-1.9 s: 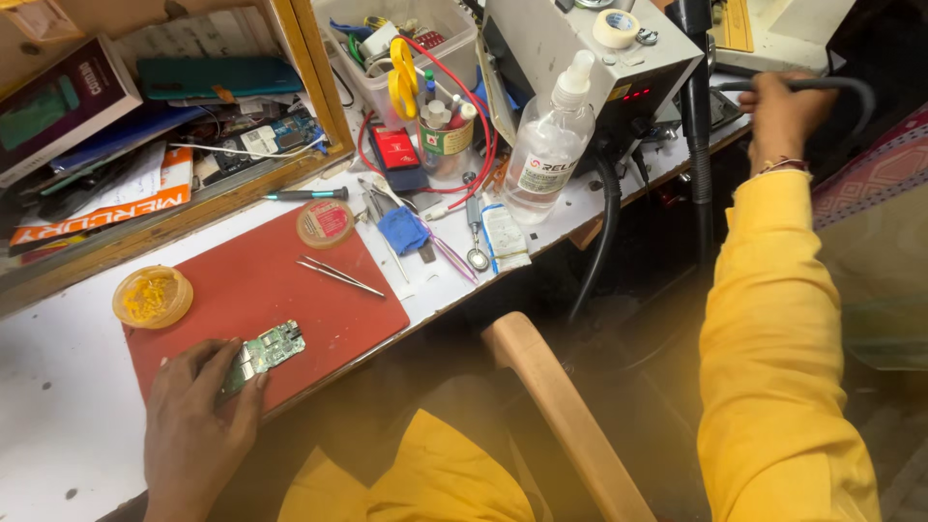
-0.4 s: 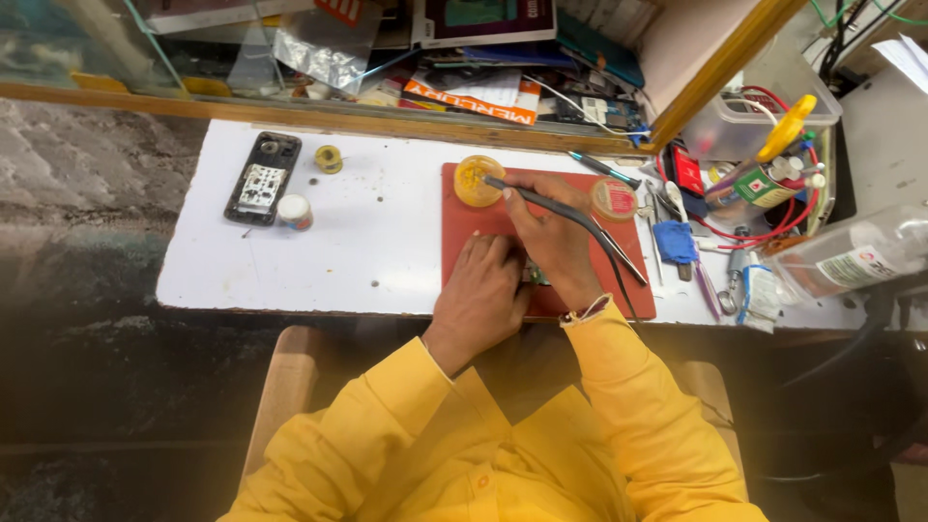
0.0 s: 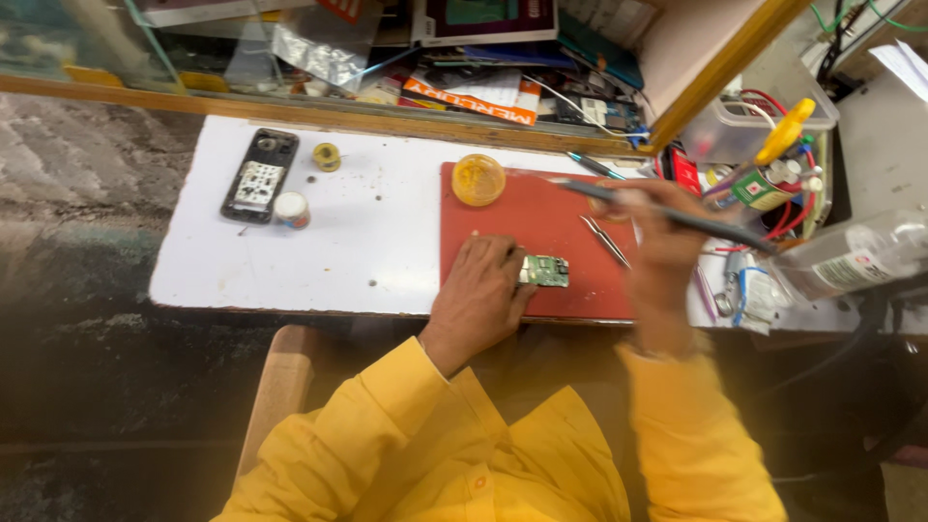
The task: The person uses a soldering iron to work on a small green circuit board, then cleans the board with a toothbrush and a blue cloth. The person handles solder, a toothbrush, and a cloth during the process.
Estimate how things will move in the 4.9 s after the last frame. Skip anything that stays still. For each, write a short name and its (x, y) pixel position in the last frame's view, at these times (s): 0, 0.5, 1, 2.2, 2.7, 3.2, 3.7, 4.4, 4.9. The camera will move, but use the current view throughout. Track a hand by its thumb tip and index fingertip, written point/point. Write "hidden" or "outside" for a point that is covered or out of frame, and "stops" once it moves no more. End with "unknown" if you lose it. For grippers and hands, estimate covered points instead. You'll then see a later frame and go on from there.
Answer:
black soldering iron: (652, 209) (845, 192) (817, 116) (689, 257) (519, 288) (443, 359) (402, 408) (402, 392) (393, 392)
small green circuit board: (523, 268) (347, 300) (285, 351) (280, 367) (270, 381) (284, 368) (286, 361) (289, 356) (290, 354)
left hand: (532, 290)/(521, 259) (359, 318)/(338, 286) (291, 372)/(271, 335) (293, 383)/(267, 354) (285, 396)/(254, 369) (294, 387)/(268, 355) (298, 381)/(270, 347) (297, 377)/(273, 343) (298, 374)/(271, 339)
right hand: (629, 193)/(620, 192) (889, 206)/(866, 199) (801, 106)/(811, 109) (719, 250)/(699, 247) (560, 273)/(535, 292) (464, 356)/(441, 342) (401, 424)/(401, 400) (383, 386)/(381, 376) (370, 389)/(370, 375)

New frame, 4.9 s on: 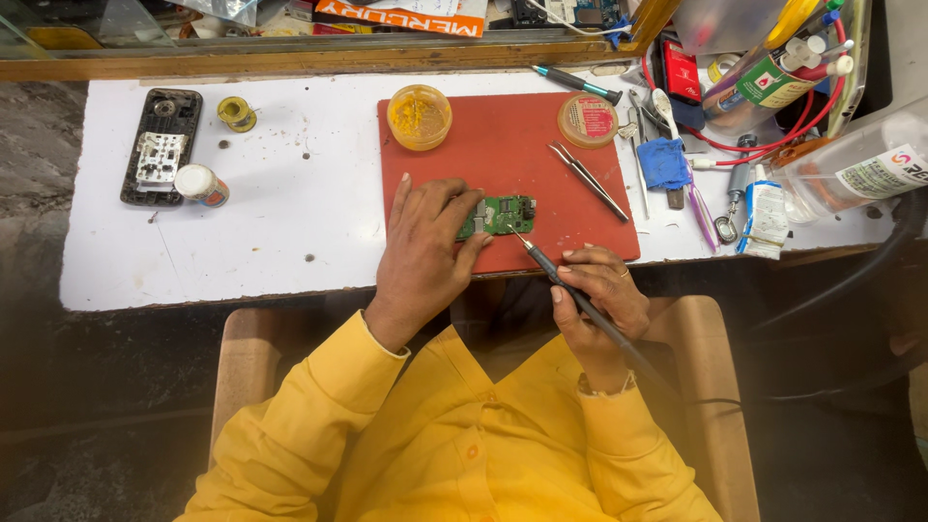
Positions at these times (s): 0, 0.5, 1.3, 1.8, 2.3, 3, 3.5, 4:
black soldering iron: (579, 297) (576, 294) (577, 295) (577, 298) (578, 295) (583, 297) (634, 276) (637, 270)
left hand: (488, 241)/(479, 195) (489, 240)/(483, 196) (490, 242)/(482, 195) (489, 241)/(481, 195) (490, 241)/(482, 194) (488, 240)/(480, 196) (296, 117)/(231, 63) (274, 120)/(235, 88)
right hand: (554, 285)/(563, 272) (553, 281)/(561, 268) (553, 281)/(561, 268) (554, 284)/(561, 269) (553, 281)/(561, 268) (560, 285)/(567, 273) (640, 270)/(630, 253) (647, 265)/(631, 255)

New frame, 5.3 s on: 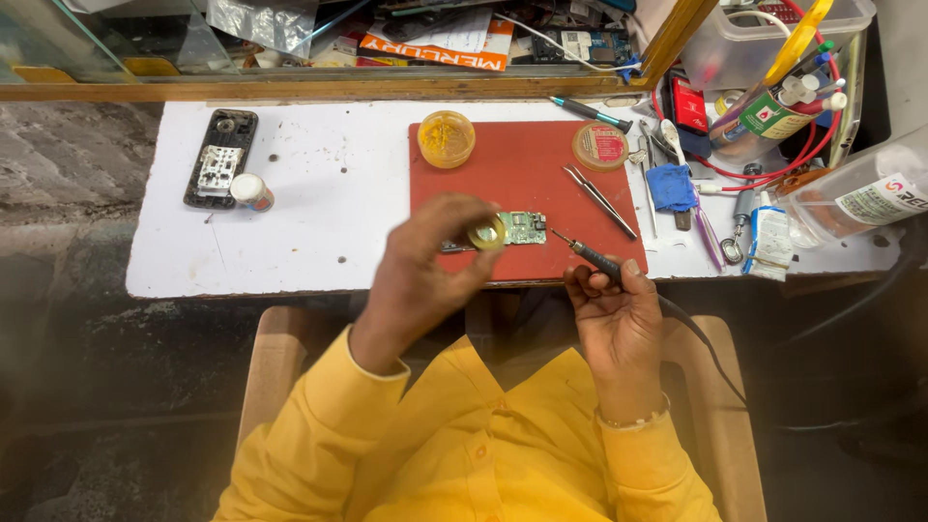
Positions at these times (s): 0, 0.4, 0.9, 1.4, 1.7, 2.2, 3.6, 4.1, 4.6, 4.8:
black soldering iron: (616, 273) (610, 272) (610, 274) (612, 276) (612, 276) (614, 277) (639, 285) (634, 288) (615, 304) (607, 309)
small green circuit board: (502, 229) (502, 229) (502, 229) (502, 229) (502, 229) (502, 229) (502, 229) (502, 229) (481, 224) (483, 221)
small yellow solder spool: (486, 232) (511, 252) (511, 251) (515, 251) (513, 251) (470, 218) (364, 182) (328, 159) stops
left hand: (492, 248)/(491, 208) (517, 269)/(520, 228) (520, 269)/(523, 228) (522, 267)/(524, 230) (520, 265)/(523, 230) (479, 236)/(475, 201) (368, 189)/(366, 168) (412, 195)/(391, 155) (486, 253)/(473, 216) (486, 253)/(478, 212)
right hand: (633, 265)/(615, 267) (638, 263)/(611, 274) (638, 263)/(612, 278) (640, 265)/(613, 277) (640, 265)/(612, 279) (644, 267)/(616, 279) (646, 276)/(636, 267) (621, 279)/(621, 263) (586, 288)/(593, 274) (576, 290)/(583, 278)

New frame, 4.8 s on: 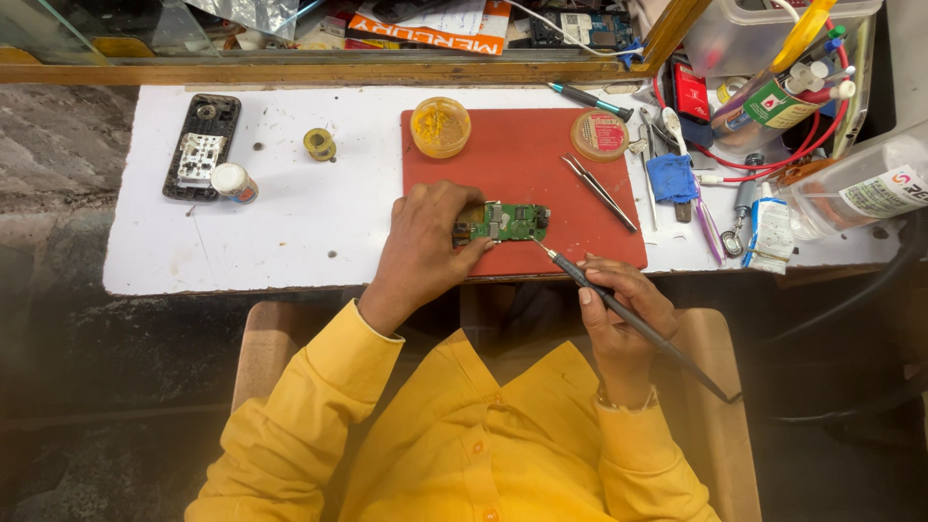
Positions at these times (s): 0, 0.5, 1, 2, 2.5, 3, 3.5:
black soldering iron: (615, 306) (600, 297) stops

